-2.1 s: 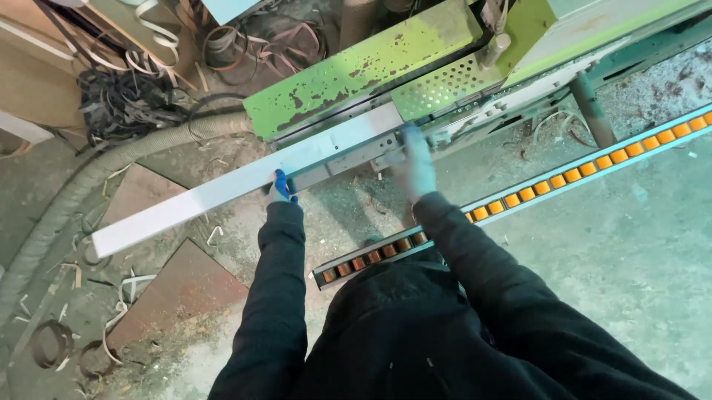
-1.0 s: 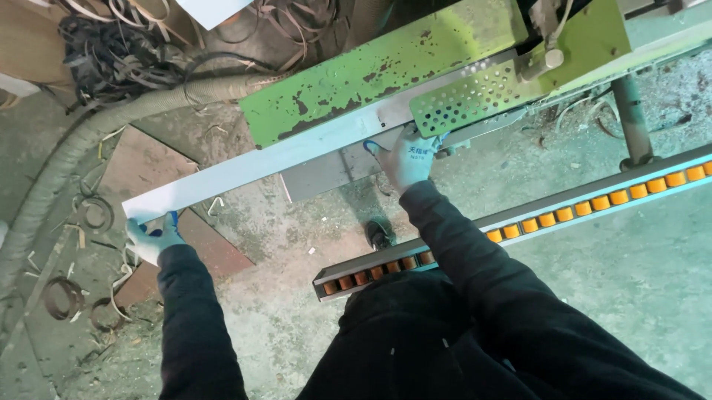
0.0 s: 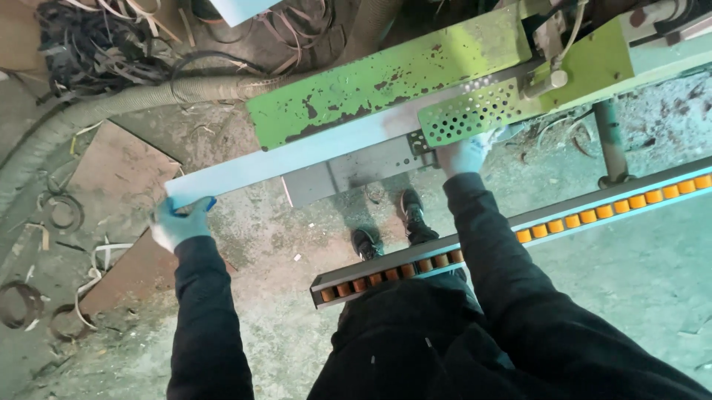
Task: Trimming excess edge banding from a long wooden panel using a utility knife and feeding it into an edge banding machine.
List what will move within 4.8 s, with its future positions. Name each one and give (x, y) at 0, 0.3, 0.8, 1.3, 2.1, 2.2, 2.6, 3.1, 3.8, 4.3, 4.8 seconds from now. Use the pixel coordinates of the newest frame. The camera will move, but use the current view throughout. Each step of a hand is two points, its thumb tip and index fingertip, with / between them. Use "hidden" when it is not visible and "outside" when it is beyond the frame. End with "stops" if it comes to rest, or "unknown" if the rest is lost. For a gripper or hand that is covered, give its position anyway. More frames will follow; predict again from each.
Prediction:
long narrow white panel: (339, 140) (368, 126) (411, 117) (441, 105) hidden hidden hidden hidden hidden hidden hidden
left hand: (212, 197)/(164, 195) (234, 188)/(206, 182) (302, 169)/(278, 166) (367, 145)/(345, 143) (483, 262)/(471, 230) (499, 259)/(489, 224) (591, 253)/(595, 209) outside outside outside outside
right hand: (445, 121)/(459, 123) (420, 150)/(446, 126) (350, 174)/(380, 143) (417, 169)/(453, 137) (595, 300)/(605, 290) (620, 307)/(630, 296) outside outside outside outside outside

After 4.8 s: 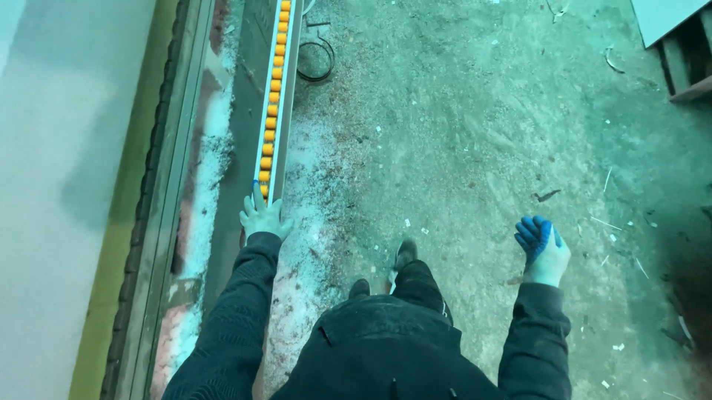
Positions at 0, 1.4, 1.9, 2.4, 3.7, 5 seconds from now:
left hand: (292, 220)/(281, 203) outside outside outside outside outside
right hand: (549, 219)/(537, 217) outside outside outside outside outside

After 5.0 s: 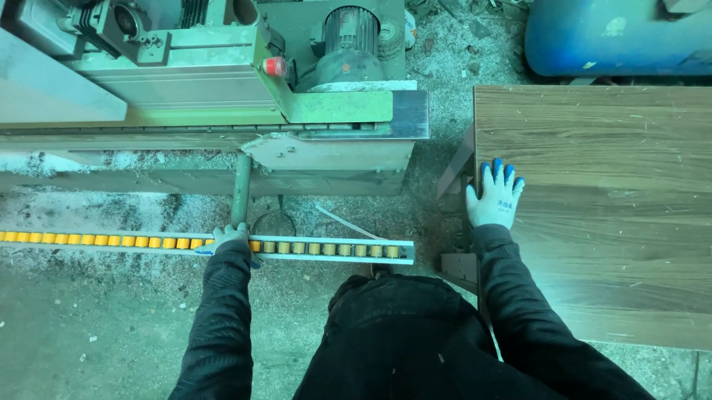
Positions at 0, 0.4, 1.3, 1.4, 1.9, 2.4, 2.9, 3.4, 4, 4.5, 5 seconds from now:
long narrow white panel: hidden hidden hidden hidden (423, 96) (423, 96) (423, 96) (446, 76) (473, 172) (316, 332) outside
left hand: (247, 258)/(246, 233) (247, 255)/(247, 233) (252, 257)/(248, 231) (251, 257)/(248, 232) (252, 258)/(249, 232) (253, 258)/(251, 233) (254, 262)/(255, 230) (256, 265)/(255, 233) (246, 242)/(251, 231) (290, 344)/(271, 330) outside
right hand: (468, 186)/(484, 163) (469, 185)/(484, 163) (469, 185)/(485, 163) (469, 185)/(484, 163) (469, 185)/(485, 163) (471, 187)/(488, 164) (472, 182)/(489, 162) (446, 109)/(442, 79) (496, 194)/(510, 163) (390, 318)/(399, 274) outside

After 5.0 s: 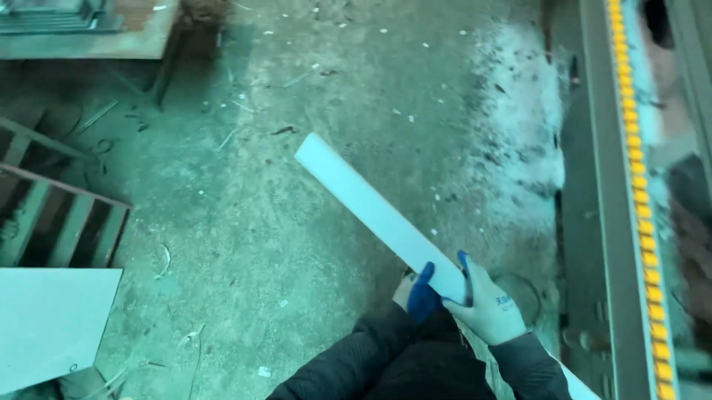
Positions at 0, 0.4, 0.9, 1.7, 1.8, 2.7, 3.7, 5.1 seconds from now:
long narrow white panel: (436, 270) (260, 86) outside outside outside outside outside outside
left hand: (428, 263)/(441, 265) (247, 148)/(259, 143) (256, 70)/(265, 70) outside outside outside outside outside
right hand: (444, 303)/(464, 252) (423, 159)/(423, 142) (336, 13)/(338, 7) outside outside outside outside outside

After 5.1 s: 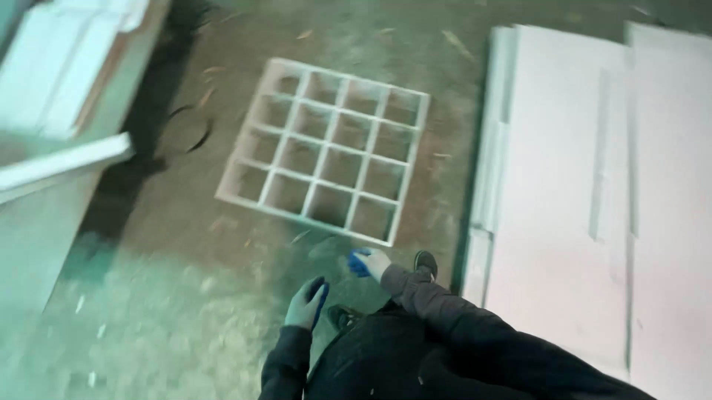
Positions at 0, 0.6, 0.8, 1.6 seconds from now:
long narrow white panel: (56, 166) (56, 166) (56, 166) (1, 177)
left hand: (325, 286)/(321, 277) (136, 346)/(139, 338) (47, 295)/(49, 290) (32, 287)/(47, 284)
right hand: (351, 252)/(348, 255) (181, 218)/(181, 206) (128, 178)/(121, 152) (93, 180)/(94, 159)

